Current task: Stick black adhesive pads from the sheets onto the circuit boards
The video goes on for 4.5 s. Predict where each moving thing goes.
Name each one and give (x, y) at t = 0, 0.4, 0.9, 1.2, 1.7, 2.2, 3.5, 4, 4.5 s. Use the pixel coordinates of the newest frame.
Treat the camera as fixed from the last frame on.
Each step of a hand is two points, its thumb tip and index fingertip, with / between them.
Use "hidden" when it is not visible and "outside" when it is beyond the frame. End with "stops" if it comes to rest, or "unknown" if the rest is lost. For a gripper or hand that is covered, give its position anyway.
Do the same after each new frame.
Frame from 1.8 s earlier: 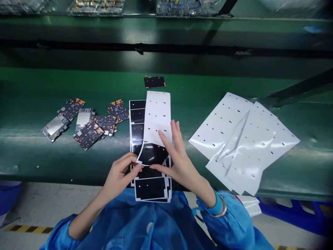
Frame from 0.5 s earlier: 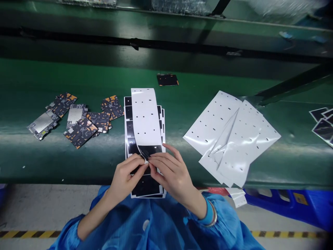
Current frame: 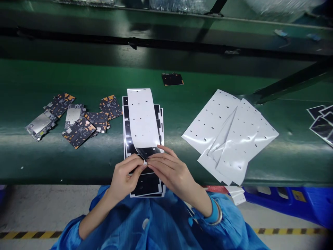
white pad backing sheet: (143, 124) (150, 125) (164, 127) (164, 127) (164, 127) (164, 127) (164, 127) (164, 127) (191, 132)
white pad backing sheet: (142, 170) (142, 170) (142, 170) (142, 170) (142, 170) (142, 170) (142, 170) (142, 170) (145, 152)
black adhesive pad: (147, 152) (153, 154) (169, 143) (160, 161) (172, 140) (130, 173) (151, 167) (145, 131) (156, 73)
dark circuit board: (79, 133) (79, 133) (79, 133) (79, 133) (79, 137) (139, 143) (147, 147) (143, 130) (156, 73)
left hand: (144, 164)/(145, 171) (139, 164)/(138, 175) (143, 170)/(141, 159) (147, 180)/(152, 171) (79, 145)/(68, 130) (139, 177)/(124, 132) (142, 188)/(124, 137) (135, 146)/(141, 132) (140, 150)/(138, 124)
right hand: (151, 166)/(147, 166) (163, 154)/(162, 158) (157, 160)/(151, 158) (169, 157)/(167, 153) (185, 146)/(186, 146) (160, 155)/(168, 162) (172, 161)/(184, 168) (165, 156)/(168, 144) (184, 145)/(178, 134)

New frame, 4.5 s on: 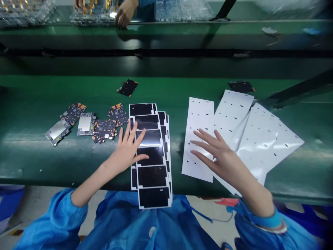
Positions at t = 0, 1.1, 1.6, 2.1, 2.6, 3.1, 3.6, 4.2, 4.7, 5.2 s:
white pad backing sheet: (199, 139) (195, 132) stops
black adhesive pad: (146, 122) (149, 126) (184, 111) (142, 153) (164, 134) (162, 137) (146, 163) (145, 173) (148, 172) (152, 169)
dark circuit board: (104, 130) (104, 130) (104, 130) (104, 130) (106, 132) (108, 149) (135, 146) (145, 152) (146, 151) (148, 148)
black adhesive pad: (148, 138) (152, 148) (146, 140) stops
dark circuit board: (118, 115) (118, 115) (118, 115) (118, 115) (118, 115) (123, 157) (112, 168) stops
black adhesive pad: (151, 156) (154, 166) (148, 158) stops
dark circuit board: hidden hidden hidden hidden hidden (109, 138) (103, 142) stops
black adhesive pad: (152, 176) (156, 183) (150, 178) stops
left hand: (147, 155)/(144, 130) (149, 144)/(148, 146) (143, 142)/(139, 138) unknown
right hand: (191, 152)/(185, 140) (154, 141)/(147, 141) (188, 122)/(184, 124) (157, 146)/(159, 141) (180, 140)/(181, 140) (179, 140)/(181, 140) (167, 155)/(175, 157) (173, 166)/(183, 169) (176, 167)/(187, 170) (176, 166)/(187, 166)

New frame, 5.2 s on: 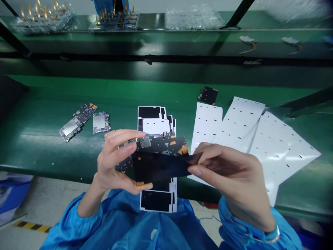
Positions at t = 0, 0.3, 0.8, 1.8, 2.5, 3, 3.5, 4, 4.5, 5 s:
black adhesive pad: (164, 167) (159, 160) (152, 103) (215, 95) stops
dark circuit board: (160, 147) (152, 145) (152, 102) (215, 95) stops
black adhesive pad: (155, 141) (155, 141) (155, 141) (158, 145) (149, 152) (160, 149) (150, 170) (163, 167) (165, 166) (158, 130)
dark circuit board: (125, 164) (125, 164) (125, 164) (125, 164) (125, 164) (125, 158) (146, 151) (156, 150) (160, 149) (158, 128)
black adhesive pad: (157, 160) (157, 160) (157, 160) (159, 166) (154, 160) stops
left hand: (151, 181)/(135, 145) (149, 177)/(146, 156) (145, 120)/(144, 99) (156, 160)/(157, 164) (150, 163)/(152, 157) (123, 167)/(120, 149) (144, 181)/(125, 142) (151, 186)/(131, 139) (151, 184)/(138, 145) (152, 139)/(158, 131)
right hand: (186, 167)/(196, 168) (183, 163)/(192, 166) (159, 163)/(164, 139) (161, 158)/(158, 157) (167, 154)/(163, 145) (173, 151)/(177, 153) (170, 163)/(177, 170) (180, 167)/(189, 171) (181, 167)/(191, 171) (163, 167)/(170, 149)

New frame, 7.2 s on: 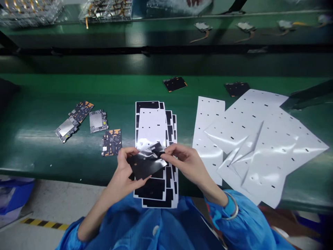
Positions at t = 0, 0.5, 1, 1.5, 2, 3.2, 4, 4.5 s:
white pad backing sheet: (151, 147) (151, 147) (151, 147) (151, 147) (151, 147) (151, 147) (156, 136) (154, 139)
black adhesive pad: (147, 162) (169, 141) (172, 149) (160, 170) (166, 172) (161, 119) (182, 77) (182, 77)
dark circuit board: (111, 142) (122, 145) (126, 153) (157, 152) (161, 154) (160, 118) (182, 77) (182, 77)
black adhesive pad: (156, 172) (156, 172) (156, 172) (156, 172) (156, 172) (156, 172) (154, 148) (156, 150)
black adhesive pad: (150, 188) (150, 188) (150, 188) (150, 188) (150, 188) (150, 188) (154, 172) (158, 174)
left hand: (142, 169)/(144, 163) (116, 156)/(122, 144) (123, 164)/(110, 141) (152, 188)/(123, 146) (152, 186)/(130, 145) (149, 136)/(153, 123) (146, 165)/(145, 170) (148, 166)/(145, 162)
right hand: (161, 155)/(164, 157) (184, 146)/(187, 147) (183, 151)/(190, 153) (182, 168)/(190, 171) (186, 170)/(197, 173) (161, 164)/(165, 145) (155, 161)/(148, 154) (167, 153)/(163, 157)

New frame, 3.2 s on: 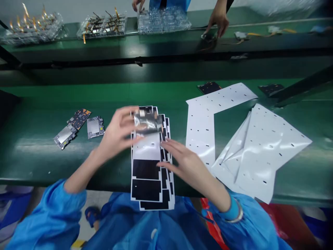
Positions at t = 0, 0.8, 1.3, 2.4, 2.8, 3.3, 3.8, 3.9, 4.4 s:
white pad backing sheet: (147, 153) (148, 139) (146, 141) (142, 135) stops
black adhesive pad: (148, 123) (164, 87) stops
dark circuit board: (147, 122) (164, 87) stops
black adhesive pad: (146, 169) (149, 151) (150, 152) (157, 143) (158, 141) (163, 146) (140, 161) (141, 162) (144, 161)
circuit board with silver shield: (95, 127) (95, 127) (95, 127) (95, 129) (105, 139) (106, 144) (131, 147) (133, 147) (135, 146)
black adhesive pad: (146, 190) (148, 173) (151, 175) (140, 174) stops
left hand: (143, 139)/(145, 127) (142, 167)/(140, 173) (143, 168)/(141, 164) (115, 143)/(107, 138) (99, 145)/(101, 141) (106, 152)/(95, 134) (141, 175)/(113, 135) (141, 177)/(113, 135) (140, 180)/(114, 139)
right hand: (156, 166)/(159, 147) (149, 163)/(142, 157) (159, 155)/(156, 159) (172, 148)/(173, 150) (173, 149)/(175, 149) (175, 147)/(179, 150) (158, 158)/(165, 162) (160, 159)/(168, 163) (163, 159)/(171, 163)

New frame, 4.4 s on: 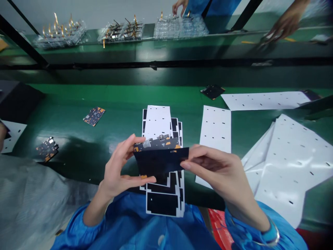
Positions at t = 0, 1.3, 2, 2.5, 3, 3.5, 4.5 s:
white pad backing sheet: (158, 135) (158, 135) (156, 140) (161, 135) (166, 135) (159, 135) (175, 156)
black adhesive pad: (161, 161) (164, 150) (157, 90) stops
circuit board with silver shield: (158, 144) (163, 147) (157, 90) stops
black adhesive pad: (159, 180) (159, 180) (156, 167) (164, 156) (164, 158) (160, 159) hidden
left hand: (153, 180)/(133, 137) (155, 154)/(160, 147) (138, 145)/(142, 138) (148, 165)/(150, 170) (149, 167)/(151, 172) (156, 170)/(156, 175) (151, 188)/(145, 170)
right hand: (180, 162)/(188, 167) (180, 153)/(185, 157) (159, 169)/(156, 149) (163, 166)/(163, 136) (161, 167)/(162, 142) (161, 169)/(159, 171) unknown

